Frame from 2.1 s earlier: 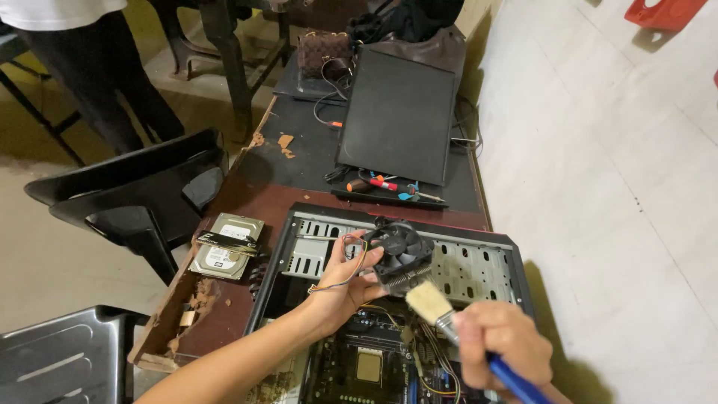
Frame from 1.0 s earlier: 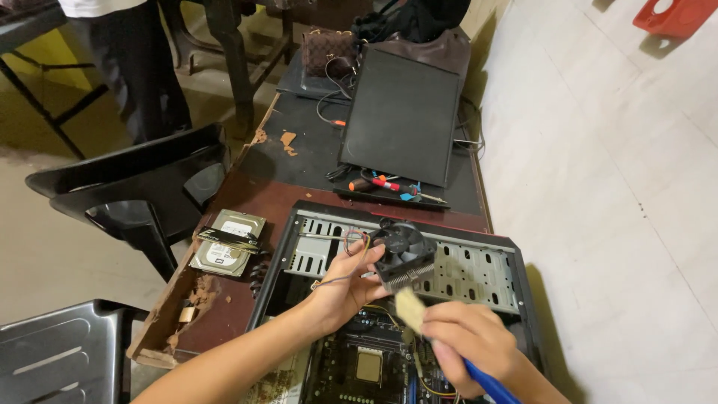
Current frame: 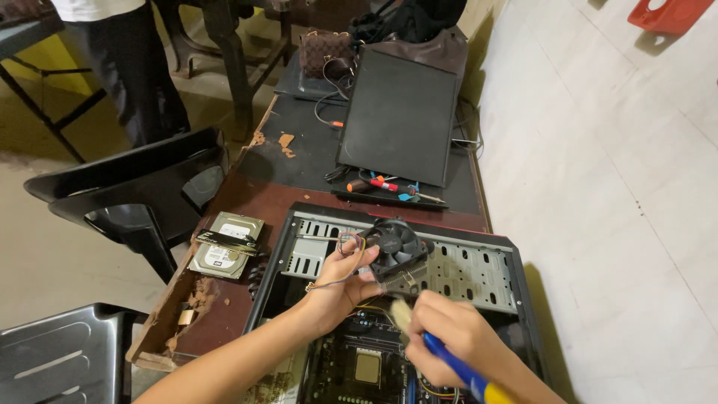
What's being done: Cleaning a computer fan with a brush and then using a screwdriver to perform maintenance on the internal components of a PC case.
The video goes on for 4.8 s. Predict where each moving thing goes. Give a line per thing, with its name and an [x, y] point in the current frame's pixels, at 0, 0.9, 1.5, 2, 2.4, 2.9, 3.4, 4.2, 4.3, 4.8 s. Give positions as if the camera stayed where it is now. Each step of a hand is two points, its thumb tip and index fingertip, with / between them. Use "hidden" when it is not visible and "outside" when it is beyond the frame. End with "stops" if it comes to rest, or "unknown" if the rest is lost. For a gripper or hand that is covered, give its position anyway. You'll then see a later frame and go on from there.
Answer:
black CPU cooler fan with heatsink: [396, 251] [394, 247] [397, 251] [396, 248] [398, 252] [391, 245] [389, 245] [392, 250] [395, 253] [405, 284]
paintbrush with blue and yellow handle: [442, 352] [492, 330] [445, 313] [479, 347] [469, 349] [504, 315] [494, 320] [495, 339] [479, 340] [485, 360]
left hand: [374, 251]/[354, 249] [367, 246]/[349, 245] [375, 250]/[358, 247] [371, 248]/[351, 249] [375, 252]/[356, 251] [371, 248]/[356, 234] [367, 247]/[348, 239] [372, 251]/[373, 247] [375, 255]/[372, 240] [389, 277]/[397, 263]
right hand: [418, 331]/[427, 339] [462, 293]/[465, 296] [431, 313]/[407, 294] [438, 315]/[435, 313] [426, 327]/[420, 325] [464, 261]/[466, 268] [456, 271]/[457, 274] [461, 302]/[452, 288] [438, 301]/[437, 312] [453, 330]/[441, 319]

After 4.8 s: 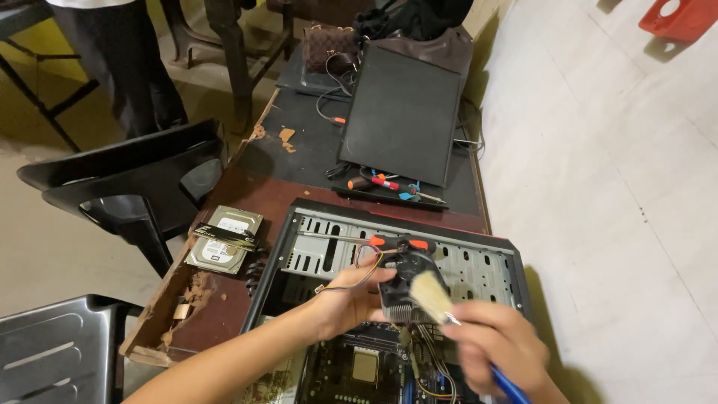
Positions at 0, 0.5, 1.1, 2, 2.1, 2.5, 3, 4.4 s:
black CPU cooler fan with heatsink: [408, 285] [413, 282] [402, 259] [426, 273] [430, 273] [421, 279] [395, 256] [390, 243]
paintbrush with blue and yellow handle: [491, 366] [485, 370] [457, 370] [473, 266] [476, 263] [466, 268] [456, 273] [429, 298]
left hand: [393, 277]/[400, 264] [394, 280]/[399, 253] [383, 264]/[382, 240] [410, 312]/[401, 229] [393, 295]/[400, 228] [401, 283]/[401, 238] [396, 265]/[389, 242] [380, 252]/[384, 233]
right hand: [460, 334]/[447, 322] [459, 342]/[435, 336] [418, 339]/[423, 345] [450, 255]/[449, 265] [457, 250]/[455, 252] [443, 255]/[437, 259] [428, 276]/[433, 252] [397, 303]/[408, 312]

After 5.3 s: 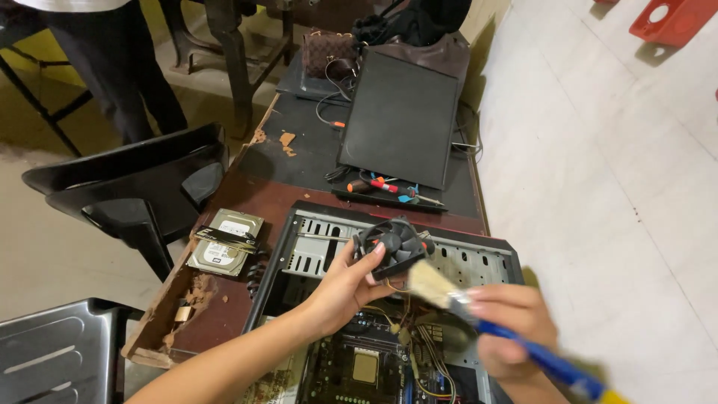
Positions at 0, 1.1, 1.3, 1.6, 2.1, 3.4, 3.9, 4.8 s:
black CPU cooler fan with heatsink: [392, 248] [388, 251] [393, 255] [389, 253] [387, 252] [398, 267] [398, 278] [398, 281]
paintbrush with blue and yellow handle: [510, 338] [480, 349] [459, 360] [466, 355] [481, 348] [439, 378] [455, 380] [458, 360]
left hand: [382, 250]/[381, 250] [384, 258]/[384, 245] [388, 263]/[386, 256] [387, 260]/[383, 252] [386, 259]/[382, 247] [394, 274]/[394, 258] [392, 275]/[395, 266] [389, 271]/[395, 264]
right hand: [517, 360]/[477, 308] [438, 321]/[438, 320] [411, 323]/[408, 343] [423, 322]/[426, 350] [436, 322]/[440, 317] [404, 349]/[404, 356] [415, 365]/[413, 348] [413, 339]/[414, 337]

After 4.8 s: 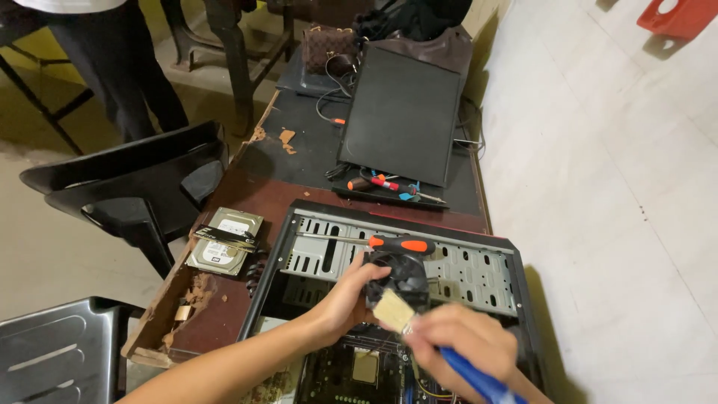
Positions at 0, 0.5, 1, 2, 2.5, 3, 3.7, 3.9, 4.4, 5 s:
black CPU cooler fan with heatsink: [397, 281] [398, 283] [397, 288] [397, 288] [399, 294] [401, 299] [398, 296] [399, 297] [402, 301] [401, 307]
paintbrush with blue and yellow handle: [457, 362] [465, 359] [465, 363] [515, 349] [497, 322] [501, 330] [480, 325] [520, 310] [505, 304] [522, 306]
left hand: [388, 270]/[394, 263] [389, 268]/[398, 259] [388, 270]/[394, 269] [385, 265]/[395, 259] [387, 269]/[400, 265] [392, 274]/[403, 272] [394, 272]/[403, 269] [393, 271]/[403, 267] [398, 278]/[406, 275] [398, 284]/[406, 279]
right hand: [410, 341]/[412, 339] [418, 332]/[422, 335] [411, 345]/[425, 340] [457, 311]/[451, 314] [436, 319]/[431, 308] [441, 311]/[429, 315] [431, 324]/[418, 327] [467, 294]/[455, 310] [457, 292]/[436, 307] [476, 291]/[459, 311]

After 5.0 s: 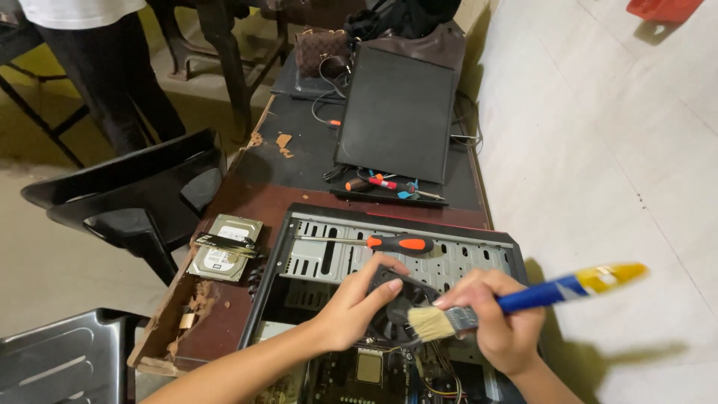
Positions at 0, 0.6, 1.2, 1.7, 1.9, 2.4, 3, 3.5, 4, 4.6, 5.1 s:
black CPU cooler fan with heatsink: [399, 306] [397, 300] [395, 298] [400, 308] [399, 307] [397, 295] [396, 287] stops
paintbrush with blue and yellow handle: [518, 301] [531, 311] [521, 294] [523, 288] [493, 296] [479, 310] [503, 330] [508, 345] [500, 349] [499, 316] [461, 341]
left hand: [395, 283]/[404, 278] [392, 275]/[399, 270] [390, 270]/[397, 267] [398, 284]/[405, 277] [399, 285]/[405, 279] [390, 273]/[400, 270] [386, 261]/[395, 263] [363, 277]/[386, 264] [380, 271]/[390, 266] stops
right hand: [472, 287]/[456, 308] [480, 287]/[463, 304] [477, 273]/[462, 294] [488, 271]/[470, 304] [453, 283]/[439, 301] [430, 303]/[420, 313] [450, 301]/[436, 307] [461, 314]/[444, 316] [442, 314]/[432, 319] [444, 307]/[437, 323] [415, 336]/[403, 336]

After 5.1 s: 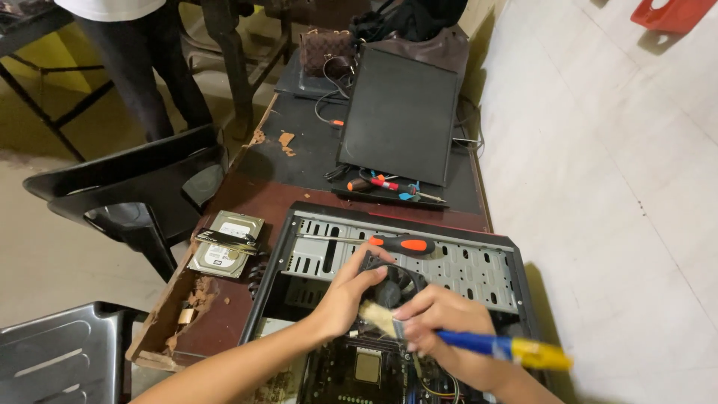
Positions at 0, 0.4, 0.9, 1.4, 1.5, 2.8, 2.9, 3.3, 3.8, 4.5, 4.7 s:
paintbrush with blue and yellow handle: [461, 340] [505, 348] [511, 341] [516, 340] [511, 344] [473, 340] [464, 333] [484, 335] [463, 344] [485, 324] [505, 345]
right hand: [417, 334]/[404, 335] [453, 321]/[443, 329] [467, 317]/[452, 323] [469, 313]/[450, 324] [463, 318]/[446, 326] [422, 326]/[417, 326] [410, 322]/[407, 331] [429, 320]/[421, 322] [410, 330]/[404, 335] [437, 310]/[429, 318] [452, 315]/[446, 321]

